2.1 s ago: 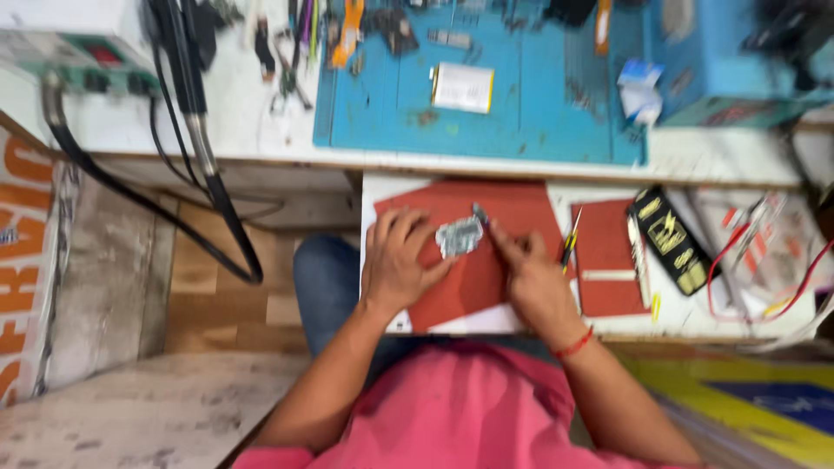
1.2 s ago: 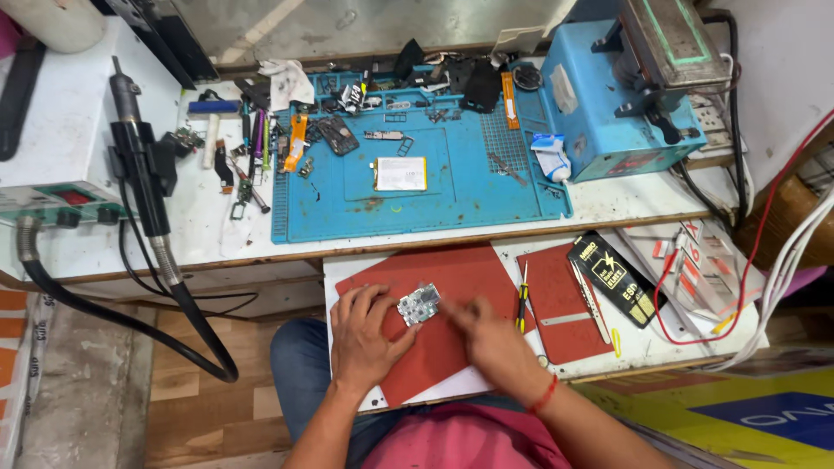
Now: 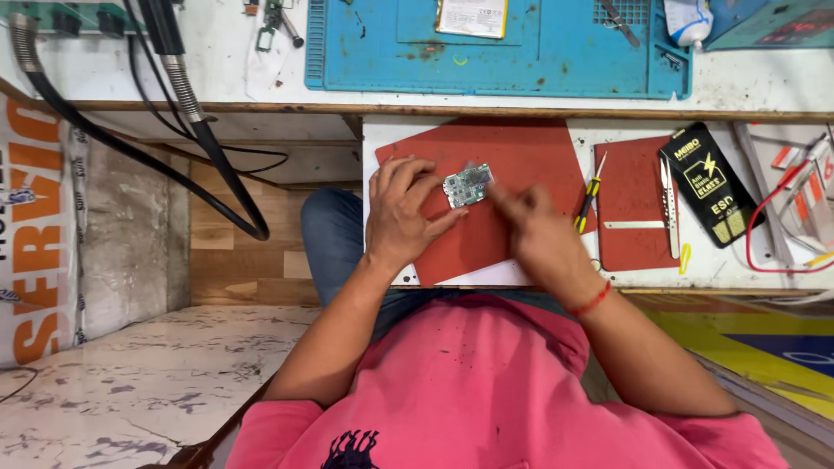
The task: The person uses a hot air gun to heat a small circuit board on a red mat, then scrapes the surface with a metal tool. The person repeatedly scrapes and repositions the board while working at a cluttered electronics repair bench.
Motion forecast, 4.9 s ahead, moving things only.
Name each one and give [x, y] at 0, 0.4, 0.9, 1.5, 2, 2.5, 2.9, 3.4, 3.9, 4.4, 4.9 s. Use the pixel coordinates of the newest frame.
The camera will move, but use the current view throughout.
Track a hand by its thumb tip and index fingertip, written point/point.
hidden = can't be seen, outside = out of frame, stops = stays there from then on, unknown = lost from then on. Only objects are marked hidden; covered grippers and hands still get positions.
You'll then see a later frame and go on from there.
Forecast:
small purple-handled brush: [485, 184] [484, 197] [490, 167] [463, 206] [477, 196] [483, 181] [462, 207] [477, 198] [479, 198] [480, 200] [482, 194]

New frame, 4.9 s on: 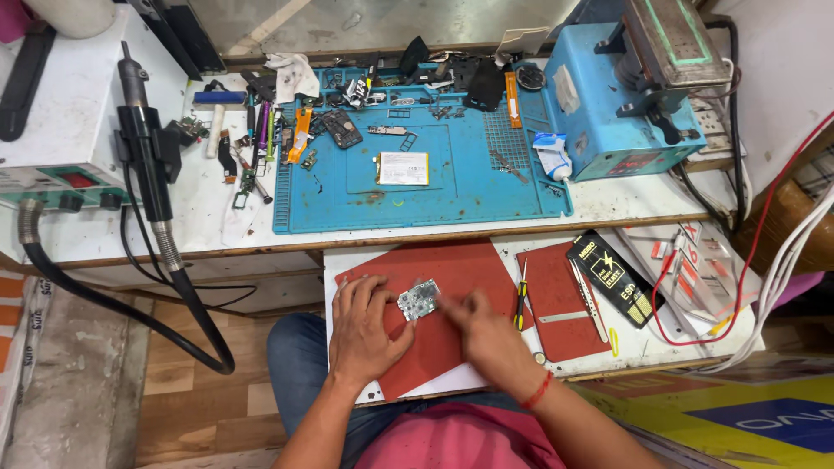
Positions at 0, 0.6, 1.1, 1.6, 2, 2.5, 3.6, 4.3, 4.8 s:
small purple-handled brush: [435, 297] [433, 298] [423, 314] [419, 310] [438, 289] [431, 306] [438, 290] [427, 313] [423, 304]
right hand: [467, 327]/[438, 293] [468, 331]/[437, 300] [471, 333]/[432, 303] [463, 327]/[428, 299] [468, 328]/[436, 297] [467, 339]/[434, 302] [470, 326]/[442, 293] [465, 335]/[433, 305] [455, 329]/[421, 297]

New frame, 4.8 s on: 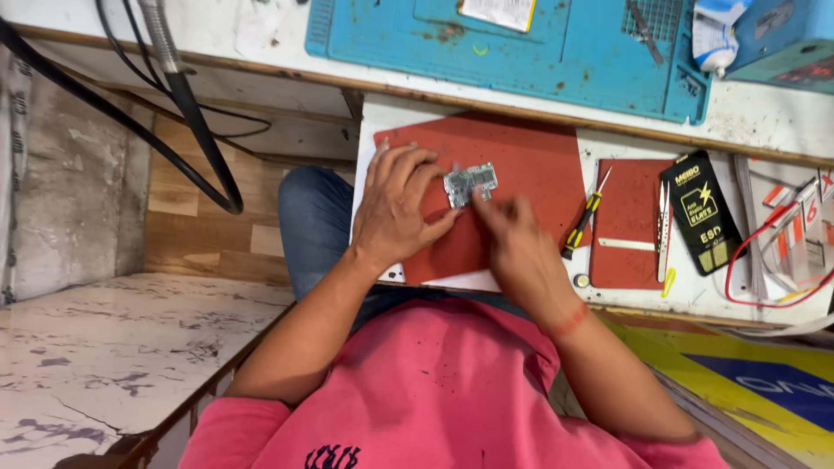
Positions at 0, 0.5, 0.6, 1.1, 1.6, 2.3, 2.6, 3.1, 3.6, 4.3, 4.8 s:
small circuit board: [470, 185] [467, 182] [471, 178] [471, 175] [477, 167] [484, 170] [476, 170] [481, 178] stops
small purple-handled brush: [470, 190] [493, 163] [461, 196] [485, 182] [469, 189] [477, 186] [496, 160] [505, 161] [508, 162] [494, 181] [494, 183]
left hand: [454, 211]/[440, 165] [460, 206]/[441, 168] [454, 210]/[439, 170] [457, 204]/[441, 166] [463, 199]/[445, 161] [468, 200]/[450, 162] [463, 197]/[444, 164] [468, 205]/[452, 170] stops
right hand: [501, 227]/[470, 181] [519, 222]/[492, 179] [511, 232]/[478, 189] [520, 226]/[497, 183] [518, 217]/[489, 180] [521, 221]/[492, 183] [527, 215]/[502, 170] [532, 222]/[506, 176] [536, 225]/[508, 178] [526, 220]/[502, 179] [528, 224]/[502, 180]

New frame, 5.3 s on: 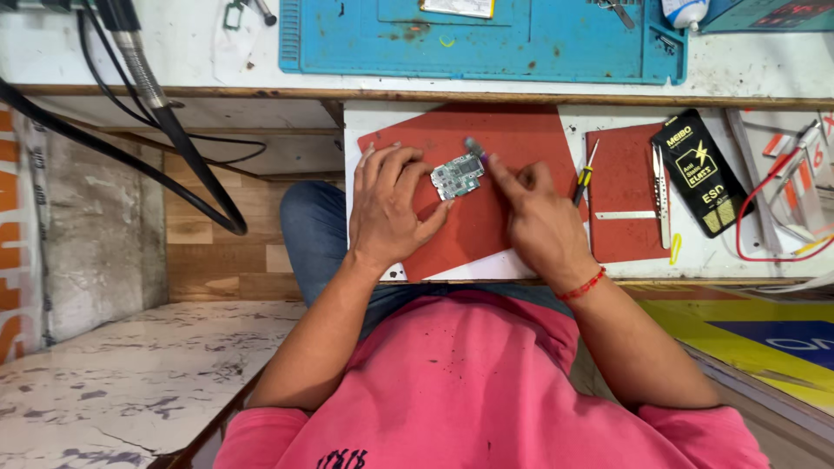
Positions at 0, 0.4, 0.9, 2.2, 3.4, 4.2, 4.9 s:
small purple-handled brush: [481, 155] [459, 181] [465, 167] [477, 165] [477, 167] [454, 200] [468, 184]
right hand: [518, 215]/[485, 174] [497, 225]/[466, 179] [508, 227]/[474, 186] [515, 221]/[479, 183] [506, 228]/[477, 188] [503, 229]/[468, 188] [498, 230]/[469, 197]

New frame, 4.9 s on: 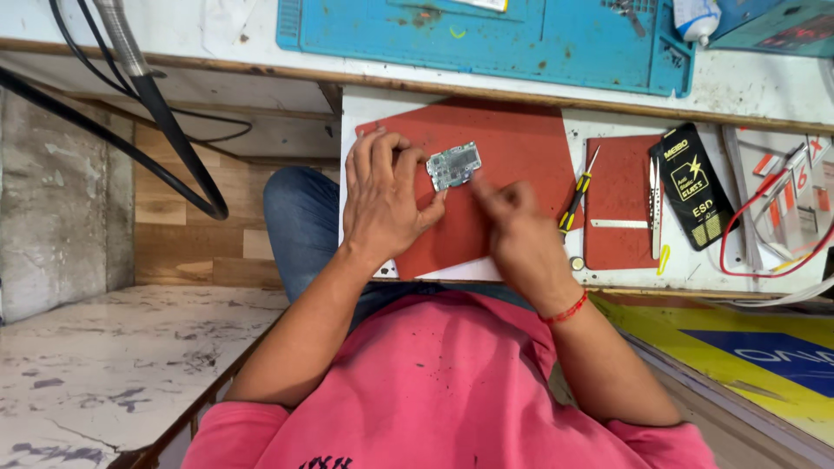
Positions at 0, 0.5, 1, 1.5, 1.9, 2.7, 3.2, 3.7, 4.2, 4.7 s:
small purple-handled brush: [470, 179] [452, 188] [454, 187] [449, 187] [470, 153] [450, 189] [449, 182] [454, 184] stops
right hand: [499, 226]/[471, 191] [492, 231]/[462, 186] [499, 225]/[469, 180] [497, 222]/[460, 177] [500, 215]/[469, 169] [499, 221]/[466, 180] [495, 222]/[462, 179] [499, 218]/[464, 178] stops

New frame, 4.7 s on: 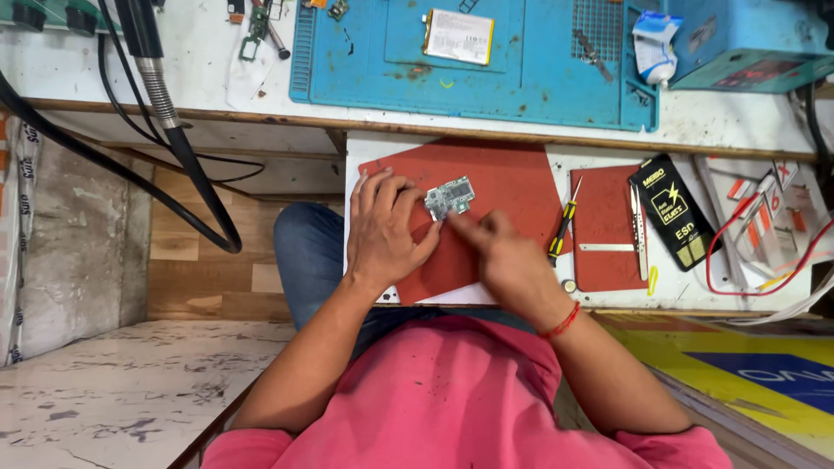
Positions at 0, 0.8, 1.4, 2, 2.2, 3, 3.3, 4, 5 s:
small purple-handled brush: [447, 214] [463, 191] [446, 210] [459, 186] [458, 185] [441, 211] [438, 209] [441, 213] [453, 207]

